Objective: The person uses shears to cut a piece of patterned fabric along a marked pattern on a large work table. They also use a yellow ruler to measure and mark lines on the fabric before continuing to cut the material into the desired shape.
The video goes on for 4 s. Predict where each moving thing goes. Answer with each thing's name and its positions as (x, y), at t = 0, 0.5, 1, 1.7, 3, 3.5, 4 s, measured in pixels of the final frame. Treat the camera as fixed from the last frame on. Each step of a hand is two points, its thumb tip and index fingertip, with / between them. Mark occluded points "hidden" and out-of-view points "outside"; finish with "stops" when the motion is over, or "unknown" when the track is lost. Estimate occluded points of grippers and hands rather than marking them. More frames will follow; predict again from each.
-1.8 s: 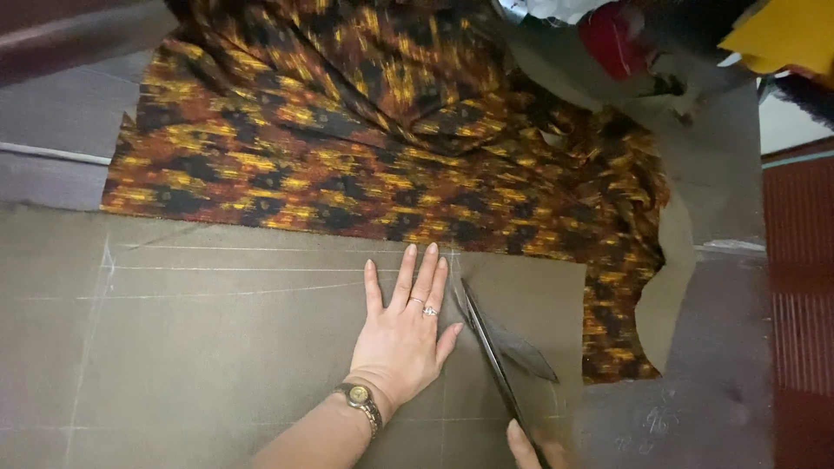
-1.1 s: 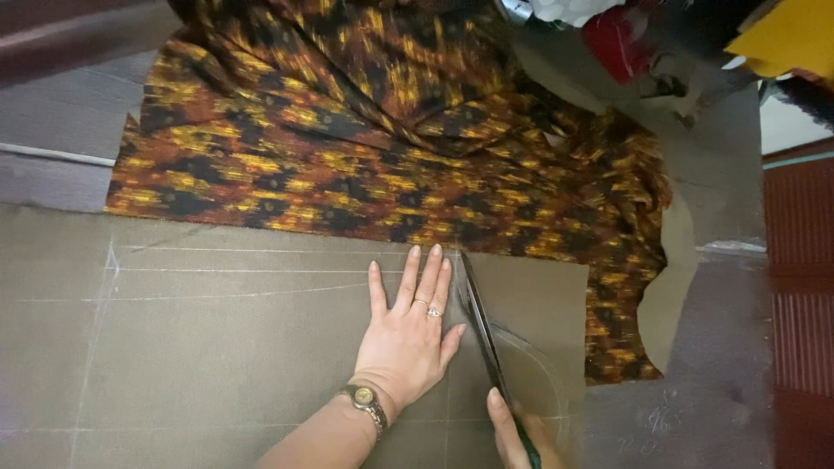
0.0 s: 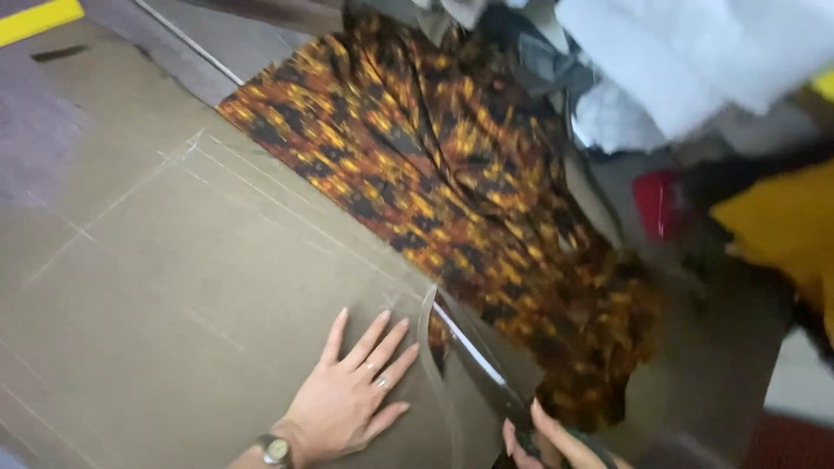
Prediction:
green-handled tailor's shears: (512, 397) (524, 338) stops
right hand: (519, 384)/(494, 416) (528, 349)/(527, 359) (523, 349)/(531, 347) (523, 353)/(536, 348) (537, 348)/(536, 348) (533, 356)/(536, 347) (541, 372)/(532, 351)

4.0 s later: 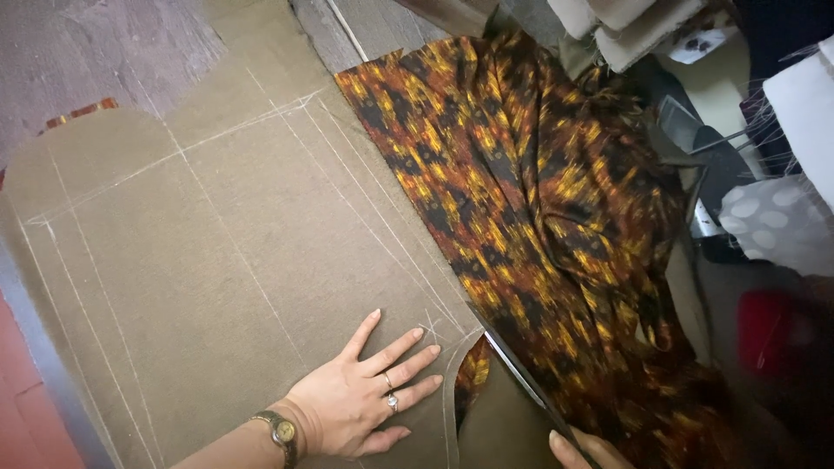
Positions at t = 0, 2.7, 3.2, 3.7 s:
green-handled tailor's shears: (547, 405) hidden hidden outside
left hand: (409, 440)/(439, 384) (273, 425)/(306, 373) (191, 363)/(206, 311) (307, 407)/(343, 361)

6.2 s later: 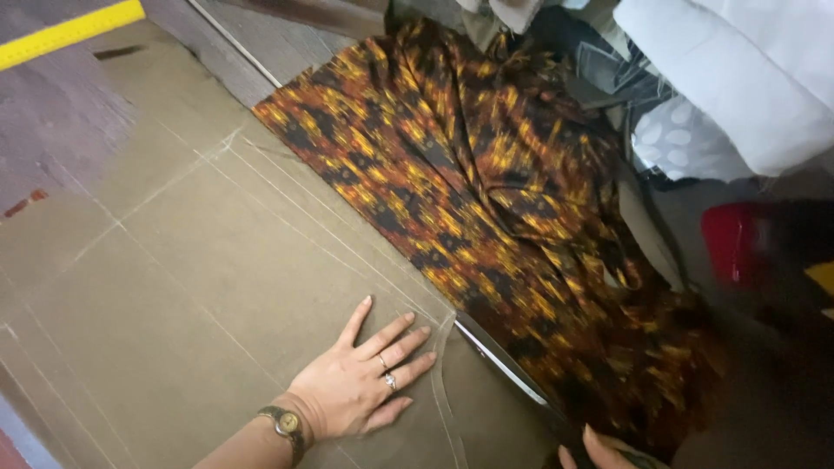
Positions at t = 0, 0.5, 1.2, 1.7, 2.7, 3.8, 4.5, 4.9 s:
green-handled tailor's shears: (554, 417) (551, 402) (535, 391) (532, 384) (504, 361) (467, 331) (423, 306) (434, 303)
left hand: (413, 403)/(434, 357) (410, 405)/(432, 359) (404, 410)/(428, 362) (404, 410)/(428, 362) (403, 413)/(428, 364) (404, 414)/(430, 364) (402, 413)/(429, 365) (390, 414)/(417, 356)
right hand: (602, 455)/(564, 457) (594, 401)/(583, 416) (538, 399)/(555, 397) (530, 394)/(554, 392) (511, 451)/(509, 376) (460, 374)/(468, 330) (432, 424)/(424, 316) (443, 331)/(444, 323)

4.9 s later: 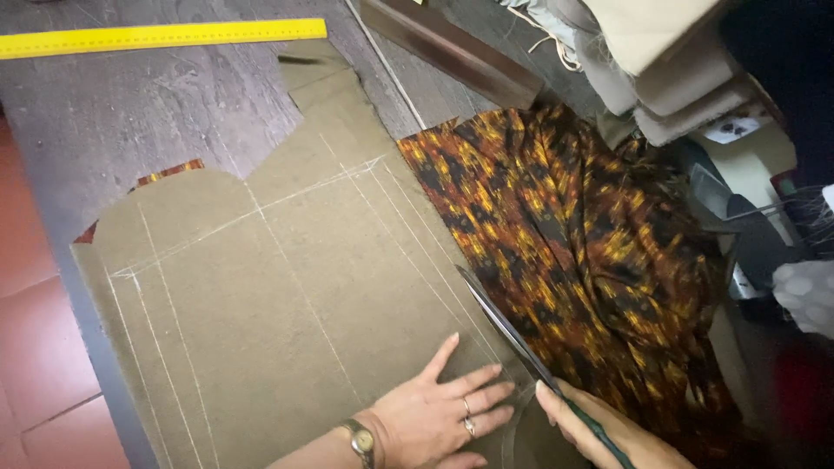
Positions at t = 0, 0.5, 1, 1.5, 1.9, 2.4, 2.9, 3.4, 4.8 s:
green-handled tailor's shears: (534, 365) (517, 337) (504, 321) (494, 312) (477, 288) (479, 291) (451, 263) (442, 250) (428, 231)
left hand: (487, 466)/(514, 413) (398, 257)/(386, 198) (398, 259)/(385, 198) (397, 262)/(383, 199) (396, 262)/(382, 200) (395, 264)/(380, 202) (393, 265)/(377, 202) stops
right hand: (548, 397)/(533, 386) (513, 450)/(503, 349) (503, 366)/(501, 337) (485, 331)/(516, 364) (461, 294)/(492, 338) (471, 304)/(493, 347) (436, 266)/(472, 308) (426, 250)/(456, 300) (408, 229)/(451, 272)

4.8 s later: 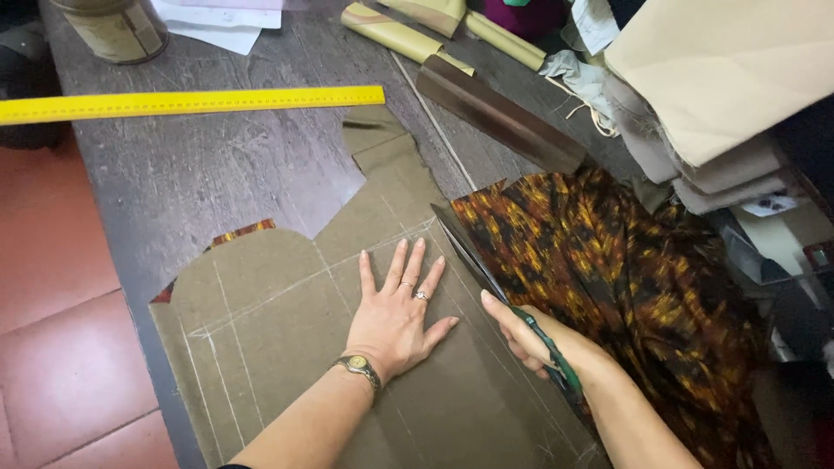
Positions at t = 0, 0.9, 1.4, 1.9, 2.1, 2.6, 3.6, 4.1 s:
green-handled tailor's shears: (498, 294) outside outside outside outside outside outside outside
left hand: (458, 320)/(443, 259) (543, 365)/(546, 351) (589, 408)/(578, 399) (605, 425)/(608, 425) (593, 423)/(605, 430) outside outside outside
right hand: (478, 292)/(523, 336) outside outside outside outside outside outside outside

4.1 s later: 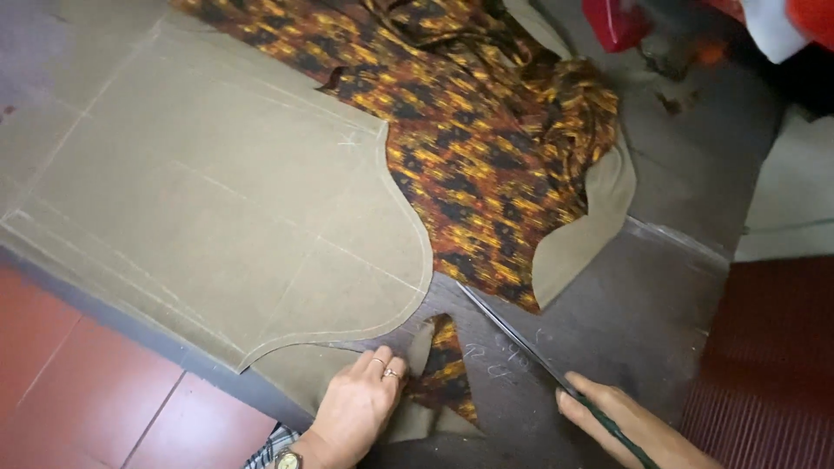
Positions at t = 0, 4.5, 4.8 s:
green-handled tailor's shears: (547, 369) hidden (120, 150)
olive and patterned fabric offcut: (410, 391) outside outside
left hand: (395, 373)/(392, 381) (31, 138)/(35, 79) outside

